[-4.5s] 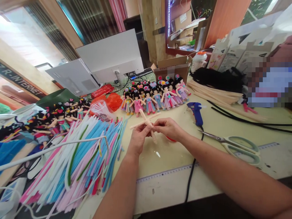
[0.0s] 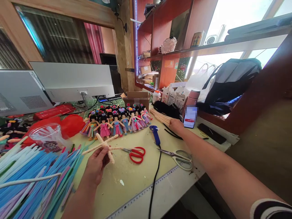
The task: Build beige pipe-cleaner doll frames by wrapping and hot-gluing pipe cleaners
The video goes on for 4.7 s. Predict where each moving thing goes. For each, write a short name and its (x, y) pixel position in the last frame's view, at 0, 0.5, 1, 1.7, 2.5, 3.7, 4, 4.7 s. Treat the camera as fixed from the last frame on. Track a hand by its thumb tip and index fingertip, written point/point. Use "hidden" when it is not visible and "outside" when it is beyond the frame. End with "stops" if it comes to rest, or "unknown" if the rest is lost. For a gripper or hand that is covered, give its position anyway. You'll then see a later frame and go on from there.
beige pipe-cleaner doll frame: (105, 144) (104, 144) (105, 144) (106, 145) (104, 145) (98, 145) (100, 145) (101, 145)
blue hot glue gun: (155, 134) (155, 134) (155, 134) (155, 134) (155, 134) (155, 134) (151, 132) (137, 128)
single beige pipe cleaner: hidden hidden hidden hidden (175, 122) (104, 195) stops
left hand: (111, 147)/(110, 148) (112, 147)/(109, 148) (112, 147)/(111, 147) (113, 148)/(111, 150) (112, 147)/(110, 149) (105, 147)/(106, 149) (105, 145)/(109, 147) (107, 146)/(108, 148)
right hand: (168, 125)/(170, 124) (169, 125)/(171, 123) (177, 118)/(176, 115) (174, 121)/(175, 120) (171, 119)/(173, 119) (157, 137)/(163, 139) unknown

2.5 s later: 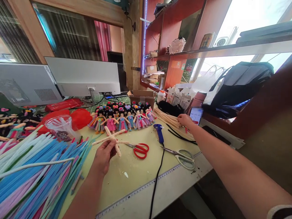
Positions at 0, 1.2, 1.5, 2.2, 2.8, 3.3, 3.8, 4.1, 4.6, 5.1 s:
blue hot glue gun: (159, 131) (159, 131) (155, 130) (143, 124) (138, 138) (135, 140) stops
single beige pipe cleaner: (179, 122) (109, 180) stops
left hand: (119, 140)/(117, 142) (113, 139)/(114, 142) (113, 138)/(116, 140) (114, 139)/(114, 141) (114, 139)/(113, 141) (114, 139)/(113, 142) (114, 138)/(114, 143) stops
right hand: (176, 119)/(177, 119) (161, 135)/(166, 138) unknown

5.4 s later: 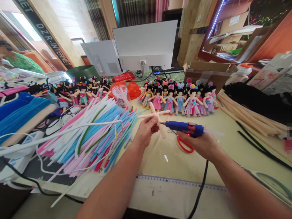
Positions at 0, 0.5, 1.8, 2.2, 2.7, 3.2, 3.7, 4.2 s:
beige pipe-cleaner doll frame: (155, 115) (155, 114) (153, 113) (153, 111) (151, 111) (151, 112) (149, 111) (159, 117)
blue hot glue gun: (187, 128) (188, 127) (210, 130) (205, 130) stops
single beige pipe cleaner: (151, 156) (151, 156) (151, 156) (151, 156) (151, 156) (153, 153) (185, 167) (221, 188)
left hand: (159, 116)/(157, 120) (159, 116)/(156, 120) (157, 115)/(153, 116) (157, 114)/(154, 116) (156, 114)/(152, 115) (155, 114)/(153, 115) (152, 112)/(152, 114) (162, 118)/(161, 121)
right hand: (178, 132)/(183, 137) (178, 132)/(183, 136) (198, 129)/(198, 132) (216, 148)/(213, 139) (247, 145)/(243, 142) (164, 133)/(162, 131) (178, 137)/(171, 130) (194, 146)/(190, 139)

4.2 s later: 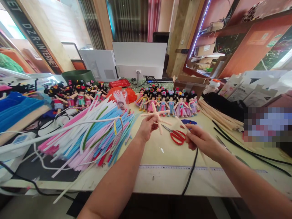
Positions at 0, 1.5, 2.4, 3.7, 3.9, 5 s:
beige pipe-cleaner doll frame: (157, 114) (162, 117) (162, 118) (163, 118) (162, 118) (167, 120)
single beige pipe cleaner: (201, 153) (169, 127) (170, 126) (172, 125) (171, 124) (175, 125)
left hand: (160, 115)/(158, 118) (166, 118)/(164, 123) (167, 119)/(166, 122) (167, 126)/(166, 123) (167, 126)/(166, 124) (172, 129)/(170, 128)
right hand: (183, 134)/(180, 131) (169, 126)/(172, 134) (168, 125)/(177, 134) (169, 126)/(173, 132) (170, 126)/(169, 128) (172, 127)/(174, 129)

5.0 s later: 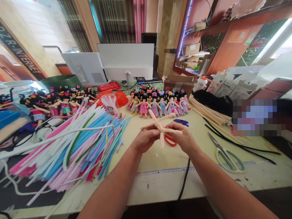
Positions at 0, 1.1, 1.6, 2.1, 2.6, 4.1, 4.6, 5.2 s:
single beige pipe cleaner: (165, 130) (167, 132) (165, 131) (166, 131) (166, 130) (168, 123) (171, 126) (174, 125)
left hand: (163, 133)/(161, 131) (164, 136)/(164, 134) (164, 133)/(162, 131) (164, 132)/(163, 130) (167, 131)/(162, 133) (162, 126)/(159, 128) (163, 127)/(162, 127) (166, 132)/(165, 130)
right hand: (163, 131)/(166, 132) (165, 133)/(170, 136) (167, 130)/(168, 135) (168, 130)/(169, 135) (167, 129)/(168, 133) (164, 129)/(163, 128) (163, 129)/(164, 126) (167, 128)/(168, 126)

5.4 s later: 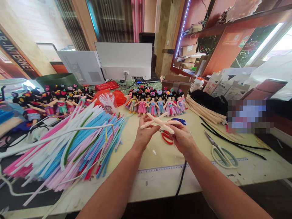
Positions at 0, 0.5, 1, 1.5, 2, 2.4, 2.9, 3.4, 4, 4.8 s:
beige pipe-cleaner doll frame: (157, 122) (158, 125) (159, 122) (158, 123) (159, 124) (159, 123) (160, 125) (165, 128) (155, 126) (150, 126)
single beige pipe cleaner: (172, 123) (187, 167) (188, 165) (177, 149) (185, 160) (186, 160) (167, 138) (175, 133) (167, 124) (179, 139)
left hand: (161, 126)/(152, 116) (162, 127)/(161, 122) (160, 123)/(158, 123) (161, 123)/(157, 125) (161, 123)/(157, 125) (161, 124)/(157, 125) (161, 124)/(156, 126) (155, 129)/(161, 120) (161, 127)/(161, 127) (161, 125)/(157, 126)
right hand: (165, 125)/(167, 125) (163, 126)/(164, 128) (160, 124)/(162, 125) (159, 125)/(161, 124) (161, 125)/(161, 126) (160, 127)/(161, 127) (159, 128)/(162, 127) (168, 123)/(169, 126) (161, 127)/(163, 129) (188, 121)/(187, 124)

